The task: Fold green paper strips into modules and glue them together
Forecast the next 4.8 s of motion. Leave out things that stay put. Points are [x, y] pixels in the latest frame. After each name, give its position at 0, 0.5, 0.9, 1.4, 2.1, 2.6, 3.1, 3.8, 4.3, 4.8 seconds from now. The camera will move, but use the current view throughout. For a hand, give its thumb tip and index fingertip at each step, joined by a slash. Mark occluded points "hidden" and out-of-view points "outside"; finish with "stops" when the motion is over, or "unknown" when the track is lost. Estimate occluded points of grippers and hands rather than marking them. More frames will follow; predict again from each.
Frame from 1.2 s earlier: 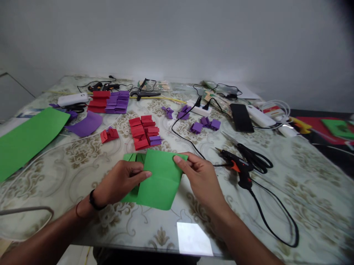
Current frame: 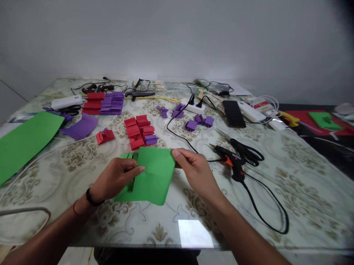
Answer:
creased green paper sheet: [154, 174] [151, 168] [149, 166] [150, 164] [151, 158] [150, 153] [146, 149] [148, 155] [150, 159] [152, 163]
left hand: [145, 167]/[128, 178] [142, 163]/[127, 175] [141, 161]/[127, 172] [140, 160]/[128, 171] [146, 170]/[145, 163] [144, 166]/[143, 158] [141, 160]/[136, 161] [140, 157]/[131, 168] [142, 160]/[134, 172] [144, 163]/[135, 175]
right hand: [170, 151]/[171, 164] [162, 157]/[169, 169] [160, 159]/[168, 171] [156, 164]/[163, 175] [158, 163]/[166, 174] [155, 167]/[162, 176] [156, 169]/[163, 175] [157, 164]/[162, 175] [160, 159]/[165, 171] [162, 157]/[168, 170]

